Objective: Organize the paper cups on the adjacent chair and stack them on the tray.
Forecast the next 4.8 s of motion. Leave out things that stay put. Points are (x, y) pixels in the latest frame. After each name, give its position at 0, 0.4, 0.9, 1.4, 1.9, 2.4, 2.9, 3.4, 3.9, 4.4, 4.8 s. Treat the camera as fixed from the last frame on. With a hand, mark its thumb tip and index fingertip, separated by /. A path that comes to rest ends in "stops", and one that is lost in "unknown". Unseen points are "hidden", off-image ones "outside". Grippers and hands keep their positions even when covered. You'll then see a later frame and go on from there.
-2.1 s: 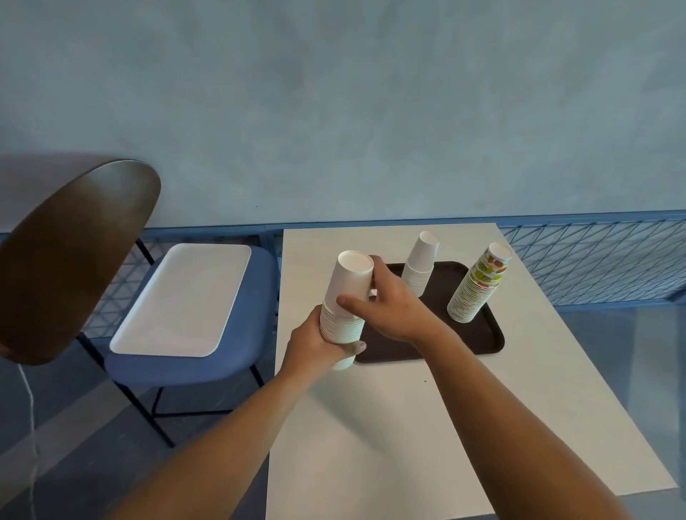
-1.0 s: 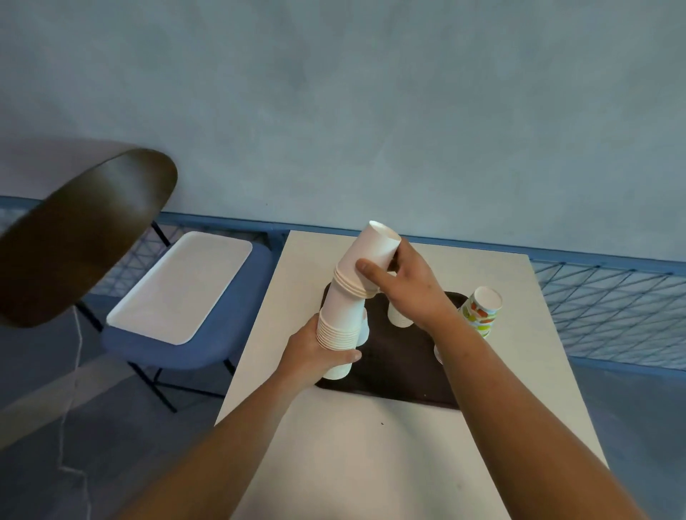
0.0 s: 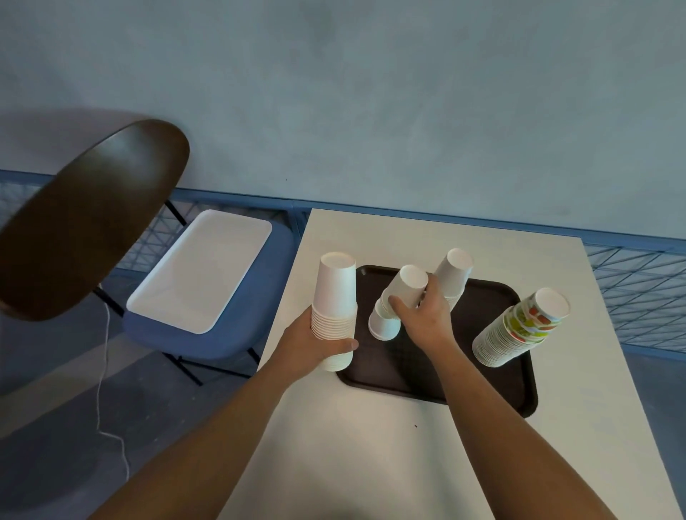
tall stack of white paper cups: (336, 311) (332, 308) (340, 312) (347, 318) (358, 318) (359, 327) (356, 333) (356, 321) (343, 319) stops
small bunch of white paper cups: (402, 293) (387, 313) (384, 319) (384, 319) hidden hidden hidden hidden hidden hidden hidden
small bunch of white paper cups: hidden hidden hidden hidden hidden (368, 280) (374, 268) (402, 231) (409, 277) (383, 314) (383, 314)
left hand: (357, 347)/(339, 314) (352, 343)/(334, 311) (360, 349)/(345, 313) (368, 356)/(352, 320) (381, 356)/(363, 318) (381, 354)/(363, 314) (379, 352)/(359, 309) (375, 354)/(356, 313) (366, 351)/(349, 317) (361, 343)/(344, 310) (364, 342)/(346, 309)
right hand: (391, 299)/(416, 277) (380, 325)/(400, 293) (400, 326)/(395, 301) (396, 311)/(387, 285) (348, 299)/(370, 278) (357, 282)/(376, 266) (366, 263)/(389, 246) (393, 224)/(417, 221) (396, 275)/(424, 267) (372, 323)/(389, 295) (394, 329)/(407, 293)

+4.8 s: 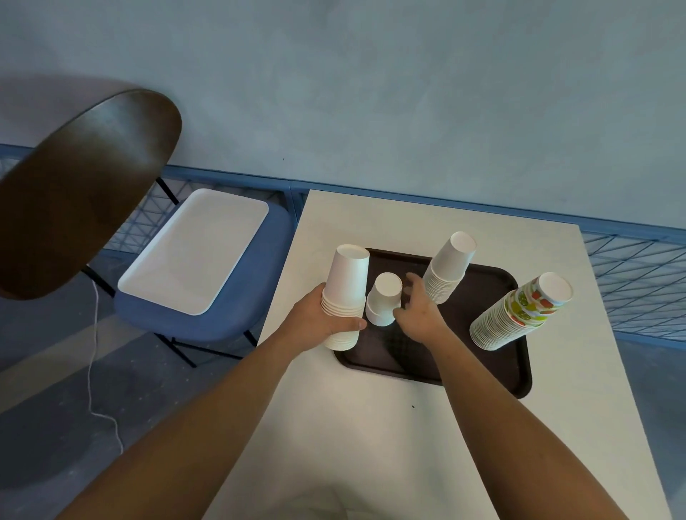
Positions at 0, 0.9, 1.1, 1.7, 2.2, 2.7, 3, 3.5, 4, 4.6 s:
tall stack of white paper cups: (345, 297) (364, 301) (368, 301) (365, 314) (358, 300) (343, 296) (340, 295) (351, 295) (357, 294) (356, 307)
small bunch of white paper cups: hidden hidden hidden (393, 255) (413, 225) (391, 279) (384, 293) (386, 298) hidden hidden
left hand: (367, 324)/(348, 291) (392, 339)/(367, 289) (390, 342)/(368, 297) (389, 339)/(367, 296) (379, 337)/(354, 280) (364, 326)/(341, 287) (359, 324)/(339, 284) (373, 326)/(350, 283) (375, 329)/(352, 283) (374, 331)/(356, 293)
right hand: (395, 312)/(408, 276) (357, 285)/(374, 263) (364, 281)/(380, 263) (387, 243)/(410, 237) (408, 218)/(427, 213) (380, 283)/(402, 260) (376, 302)/(391, 275) (396, 271)/(395, 245) (351, 279)/(372, 264) (376, 245)/(395, 237)

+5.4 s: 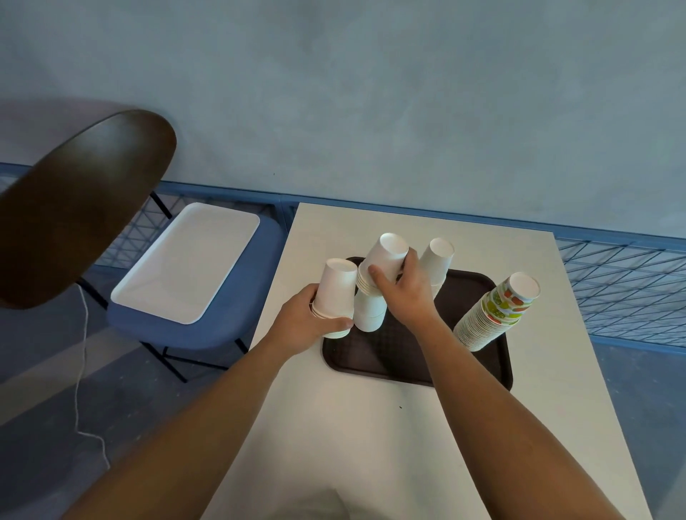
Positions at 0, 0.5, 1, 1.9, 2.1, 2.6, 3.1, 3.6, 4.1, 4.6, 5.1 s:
tall stack of white paper cups: (334, 297) (334, 294) (349, 286) (340, 272) (348, 256) (373, 282) (375, 294) stops
small bunch of white paper cups: (383, 263) (371, 292) hidden hidden hidden hidden hidden hidden hidden hidden hidden
small bunch of white paper cups: hidden hidden hidden (395, 212) (425, 223) (453, 252) (418, 248) (383, 264) (378, 278) hidden hidden
left hand: (352, 321)/(335, 291) (351, 318)/(332, 287) (369, 307)/(349, 278) (352, 293)/(332, 257) (364, 280)/(337, 240) (380, 301)/(367, 262) (378, 320)/(366, 286) (378, 322)/(365, 295) (375, 326)/(362, 295) (375, 325)/(358, 285) (392, 296)/(369, 239)
right hand: (372, 267)/(393, 256) (377, 308)/(388, 274) (363, 274)/(370, 259) (392, 210)/(402, 215) (419, 224)/(433, 222) (446, 253)/(466, 252) (414, 251)/(434, 243) (373, 277)/(393, 253) (370, 292)/(388, 264) (383, 305)/(403, 271) (429, 297)/(433, 268)

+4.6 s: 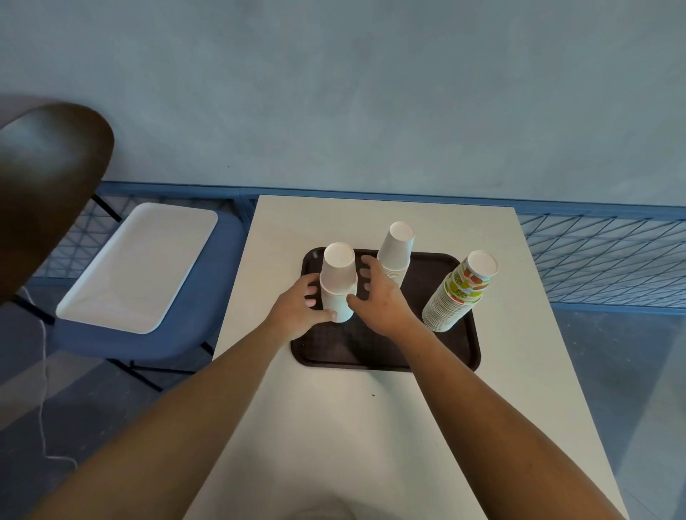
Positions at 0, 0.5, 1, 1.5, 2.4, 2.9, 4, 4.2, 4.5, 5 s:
short stack of white paper cups: (394, 254) (394, 254) (394, 266) (391, 268) (392, 283) (399, 285) (407, 287) (411, 288) (412, 288) (411, 300)
left hand: (339, 316)/(320, 277) (351, 286)/(322, 229) (349, 283)/(352, 241) (342, 269)/(349, 236) (341, 265)/(345, 234) (387, 269)/(387, 213) (404, 268)/(416, 247) (406, 268)/(418, 248) (408, 277)/(420, 242) (375, 258)/(369, 219)
right hand: (344, 295)/(363, 259) (388, 284)/(391, 254) (390, 252)/(397, 212) (394, 250)/(391, 228) (392, 271)/(390, 247) (415, 244)/(418, 205) (466, 276)/(461, 239) (466, 270)/(460, 235) (463, 274)/(464, 225) (514, 262)/(525, 220)

